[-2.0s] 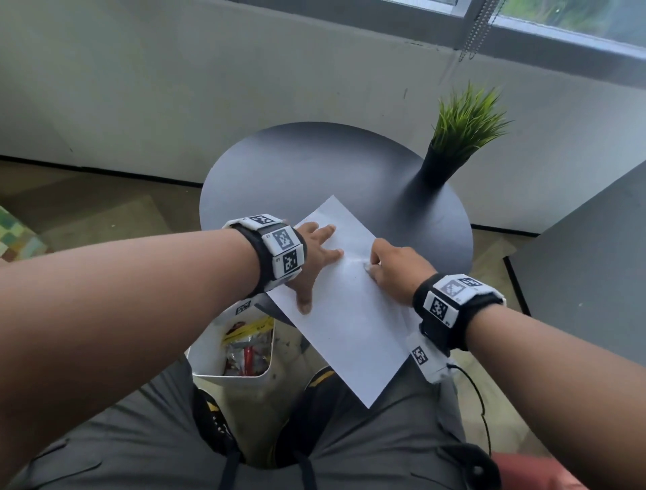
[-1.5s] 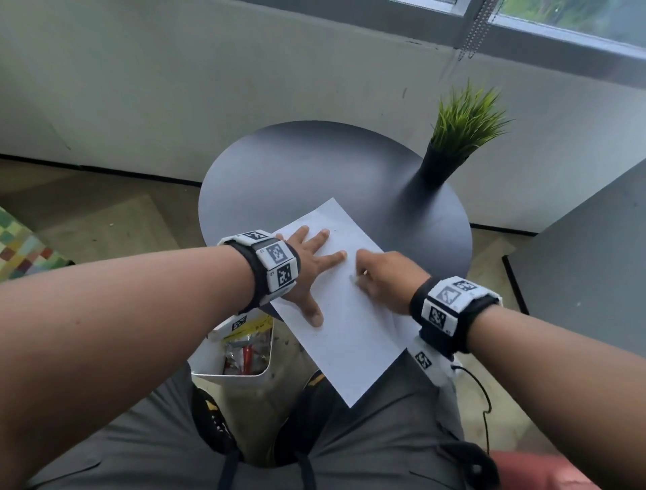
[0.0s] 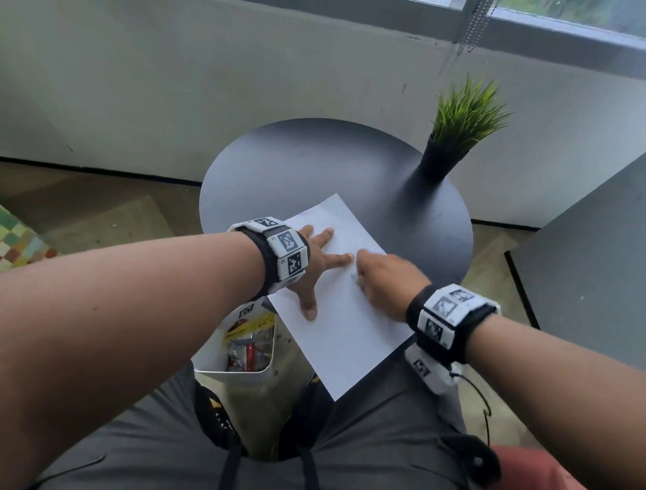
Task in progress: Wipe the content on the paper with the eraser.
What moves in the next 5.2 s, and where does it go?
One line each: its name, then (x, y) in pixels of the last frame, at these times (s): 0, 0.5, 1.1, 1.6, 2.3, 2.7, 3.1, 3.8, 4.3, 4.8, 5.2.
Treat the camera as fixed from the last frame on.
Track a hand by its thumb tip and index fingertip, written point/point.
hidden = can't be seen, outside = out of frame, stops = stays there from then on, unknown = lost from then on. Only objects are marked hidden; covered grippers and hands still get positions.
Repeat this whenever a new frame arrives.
white sheet of paper: (337, 289) (334, 280) (329, 277) (330, 276) (329, 276) (330, 276) (331, 276) (331, 276) (327, 271) stops
small white eraser: (357, 279) (369, 261) (366, 268) (362, 273) (379, 265) (379, 265) (379, 265) (378, 264) (366, 274) (366, 268) (358, 277)
left hand: (309, 318)/(351, 252) (312, 312)/(348, 246) (322, 327)/(346, 244) (325, 325)/(344, 243) (328, 319)/(341, 242) (354, 347)/(363, 286) (349, 310)/(351, 262) (341, 316)/(344, 253) (321, 325)/(339, 248) (331, 323)/(346, 248) (330, 326)/(346, 249)
right hand: (359, 276)/(363, 274) (371, 258)/(381, 258) (334, 310)/(335, 305) (366, 271)/(372, 269) (380, 265)/(388, 264) (380, 263)/(389, 264) (382, 263)/(391, 263) (379, 260)/(389, 262) (364, 270)/(371, 265) (370, 267)/(374, 266) (353, 278)/(358, 277)

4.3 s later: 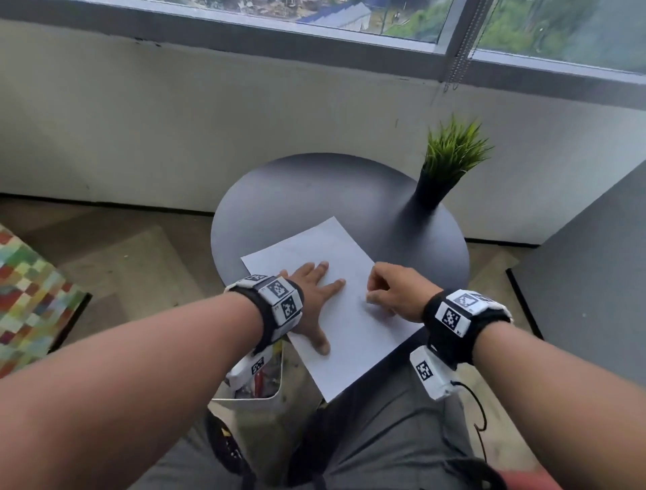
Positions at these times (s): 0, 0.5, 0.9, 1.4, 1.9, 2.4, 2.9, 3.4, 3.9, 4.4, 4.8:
small white eraser: (368, 300) (368, 294) (361, 303) (351, 316) (352, 311) (357, 309) (361, 307) (354, 320) (367, 297) (348, 334) (356, 325)
right hand: (366, 296)/(372, 292) (372, 293)/(376, 291) (356, 304)/(360, 303) (350, 315)/(354, 313) (353, 307)/(358, 305) (358, 322)/(354, 319) (364, 303)/(369, 301) (356, 318)/(359, 314) (371, 297)/(375, 293) (354, 331)/(355, 328) (360, 306)/(363, 304)

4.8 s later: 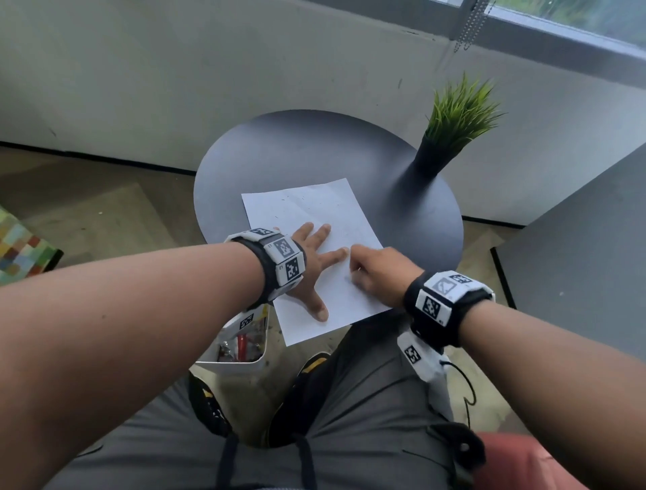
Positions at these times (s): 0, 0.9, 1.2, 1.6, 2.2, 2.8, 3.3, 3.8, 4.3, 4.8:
small white eraser: (347, 293) (365, 276) hidden hidden hidden hidden (357, 290) (360, 284) (362, 279) (364, 273)
left hand: (325, 319)/(346, 245) (332, 316)/(352, 247) (335, 319)/(353, 247) (329, 319)/(352, 248) (327, 320)/(352, 247) (326, 320)/(351, 246) (331, 318)/(353, 244) (328, 319)/(351, 244) (323, 320)/(350, 246) (334, 308)/(335, 249)
right hand: (352, 274)/(356, 272) (369, 274)/(376, 276) (358, 297)/(360, 297) (363, 281)/(367, 282) (346, 310)/(339, 309) (345, 300)/(340, 297) (362, 289)/(362, 289) (367, 290)/(370, 287) (374, 296)/(373, 295) (369, 273)/(368, 271)

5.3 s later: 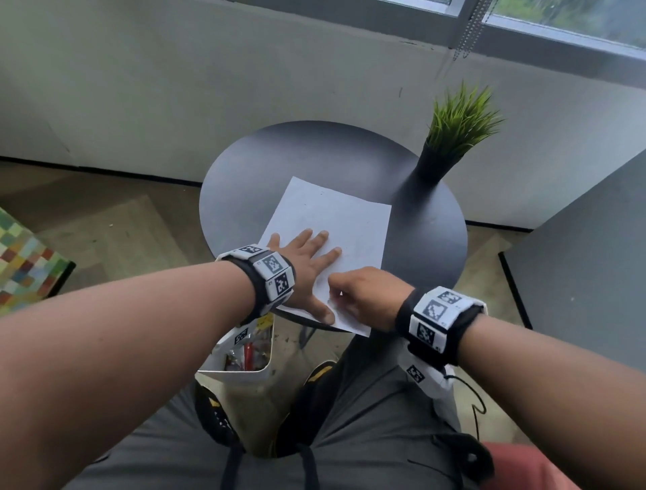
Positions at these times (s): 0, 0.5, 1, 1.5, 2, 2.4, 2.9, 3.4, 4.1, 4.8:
white sheet of paper: (325, 253) (325, 252) (325, 254) (325, 253) (325, 254) (324, 254) (324, 254) (322, 251) (319, 254) (312, 269)
small white eraser: (364, 272) (362, 264) (361, 271) (361, 278) hidden hidden hidden (347, 286) hidden hidden
left hand: (334, 320)/(338, 246) (333, 321)/(345, 252) (332, 322)/(349, 254) (331, 323)/(349, 253) (331, 323)/(348, 253) (330, 322)/(347, 253) (331, 324)/(343, 252) (332, 328)/(329, 257) (310, 267)/(309, 232) (332, 297)/(332, 233)
right hand: (338, 300)/(340, 300) (364, 261)/(365, 260) (348, 304)/(343, 303) (362, 276)/(364, 273) (344, 300)/(346, 298) (339, 304)/(338, 303) (369, 268)/(363, 267) (347, 288)/(347, 284) (357, 294)/(350, 293) (373, 264)/(365, 266)

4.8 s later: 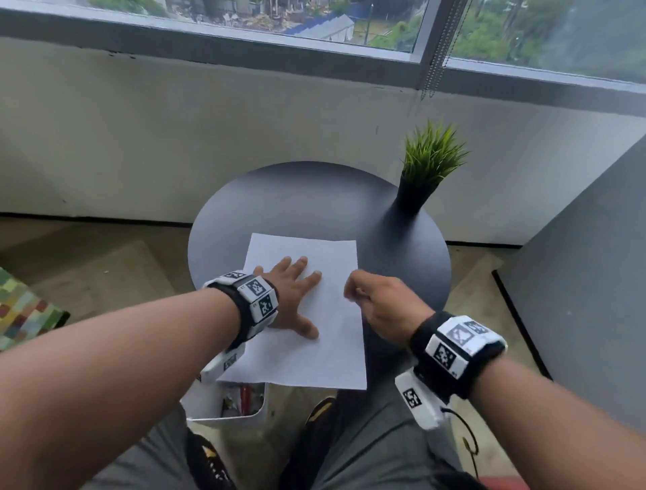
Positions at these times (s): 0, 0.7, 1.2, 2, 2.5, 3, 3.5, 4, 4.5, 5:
white sheet of paper: (299, 306) (300, 315) (301, 315) (301, 313) (301, 313) (301, 312) (301, 313) (302, 315) stops
small white eraser: hidden hidden hidden (345, 301) (342, 319) (340, 338) (336, 361) (345, 322) (356, 299) (351, 292)
left hand: (320, 333)/(317, 269) (312, 361)/(319, 281) (311, 362)/(320, 281) (305, 362)/(329, 282) (305, 363)/(329, 282) (308, 362)/(333, 284) (326, 368)/(332, 285) (324, 370)/(333, 286) (328, 352)/(335, 286) (318, 356)/(332, 276)
right hand: (356, 298)/(348, 300) (318, 311)/(320, 311) (320, 323)/(317, 324) (343, 302)/(349, 300) (324, 334)/(331, 333) (341, 336)/(344, 333) (346, 357)/(349, 357) (346, 321)/(350, 318) (356, 300)/(364, 297) (353, 292)/(356, 289)

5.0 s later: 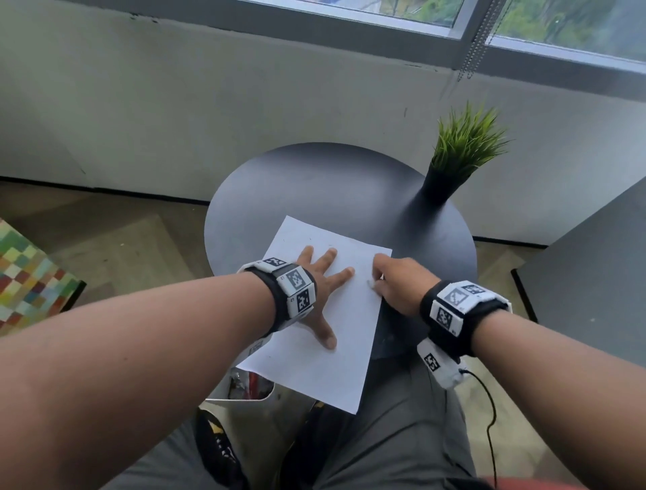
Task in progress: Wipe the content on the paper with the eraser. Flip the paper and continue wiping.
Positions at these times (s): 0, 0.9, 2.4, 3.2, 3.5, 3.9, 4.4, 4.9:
white sheet of paper: (317, 308) (318, 310) (319, 307) (337, 301) (319, 304) (334, 213) (328, 203) (334, 203)
small white eraser: (371, 284) hidden (374, 290) (420, 288) hidden hidden hidden hidden
left hand: (334, 348)/(352, 266) (334, 349)/(339, 262) (338, 339)/(349, 262) (316, 291)/(303, 246) (272, 270)/(267, 259) (275, 209)/(264, 213) (271, 208)/(280, 200) (277, 226)/(287, 222)
right hand: (374, 284)/(377, 282) (336, 317)/(336, 316) (368, 289)/(377, 288) (418, 285)/(423, 285) (407, 292)/(407, 289) (389, 247)/(394, 250) (376, 251)/(378, 252) (382, 243)/(393, 256)

